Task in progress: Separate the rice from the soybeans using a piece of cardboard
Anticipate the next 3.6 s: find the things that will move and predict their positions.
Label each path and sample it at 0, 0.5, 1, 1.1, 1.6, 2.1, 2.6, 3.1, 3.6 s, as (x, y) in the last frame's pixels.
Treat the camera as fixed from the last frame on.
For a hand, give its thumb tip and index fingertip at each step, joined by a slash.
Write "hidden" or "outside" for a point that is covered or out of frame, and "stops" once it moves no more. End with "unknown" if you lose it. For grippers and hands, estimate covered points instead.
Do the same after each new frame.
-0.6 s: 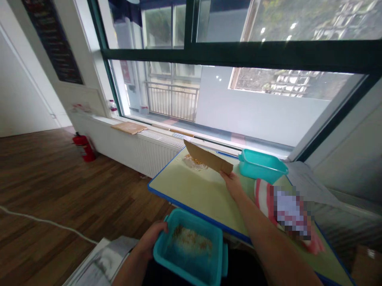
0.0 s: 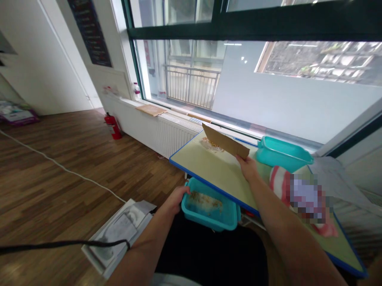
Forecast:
right hand: (236, 156)/(236, 155) (235, 157)/(234, 157) (235, 158)/(234, 158) (235, 158)/(234, 158) (236, 158)/(235, 158) (236, 159)/(235, 159) (237, 160)/(234, 159) (237, 159)/(247, 148) (245, 154)/(260, 143)

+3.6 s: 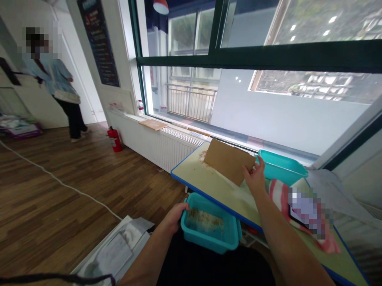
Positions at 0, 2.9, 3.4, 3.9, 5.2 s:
brown cardboard piece: (229, 161) (211, 154) (211, 157) (209, 159) (208, 161)
teal plastic tub with grain residue: (210, 224) (211, 220) (213, 223) (209, 222) (196, 215)
left hand: (189, 210)/(193, 208) (187, 212)/(190, 208) (189, 213)/(190, 209) (187, 211)/(190, 210) (177, 205)/(178, 205)
right hand: (242, 167)/(255, 157) (212, 144)/(216, 147) (210, 149)/(215, 150) (210, 153)/(216, 155) (211, 156)/(218, 158)

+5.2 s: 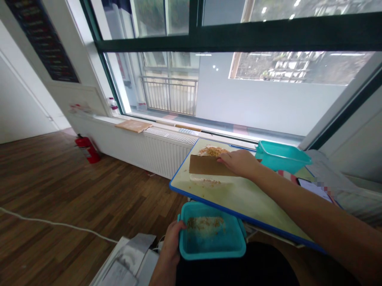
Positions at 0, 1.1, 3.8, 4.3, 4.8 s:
brown cardboard piece: (214, 165) (194, 165) (217, 193) (219, 183) (250, 171)
left hand: (186, 225)/(187, 225) (180, 224)/(181, 221) unknown
right hand: (219, 160)/(224, 160) (199, 163)/(201, 162) (232, 191)/(232, 187) (237, 181)/(235, 177) (255, 165)/(261, 167)

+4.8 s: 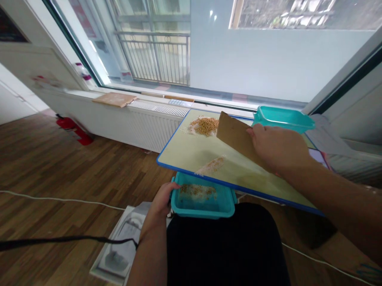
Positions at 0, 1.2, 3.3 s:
brown cardboard piece: (244, 140) (222, 148) (195, 139)
left hand: (179, 186)/(183, 183) (180, 192)/(183, 190) (175, 191)/(176, 191)
right hand: (250, 132)/(257, 134) (232, 148)/(234, 151) (202, 138)/(210, 137)

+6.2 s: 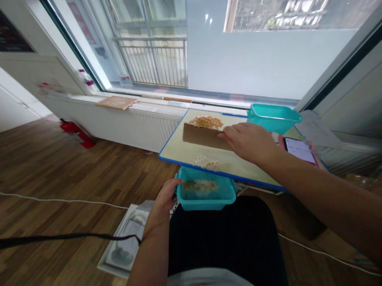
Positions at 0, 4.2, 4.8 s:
brown cardboard piece: (210, 137) (220, 158) (212, 91)
right hand: (220, 136)/(227, 136) (235, 157)/(243, 157) (233, 87)/(236, 90)

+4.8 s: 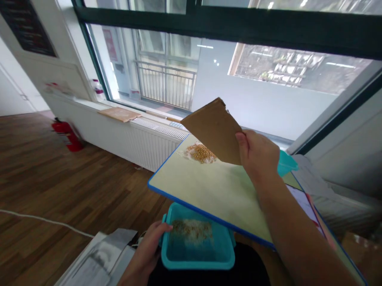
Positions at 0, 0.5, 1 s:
brown cardboard piece: (217, 131) (212, 126) (208, 138)
teal plastic tub with grain residue: (198, 238) (200, 227) (206, 233)
left hand: (171, 226)/(171, 223) (178, 220)/(176, 220) (182, 223)/(182, 222)
right hand: (238, 134)/(239, 134) (225, 126)/(226, 125) (215, 136)/(216, 138)

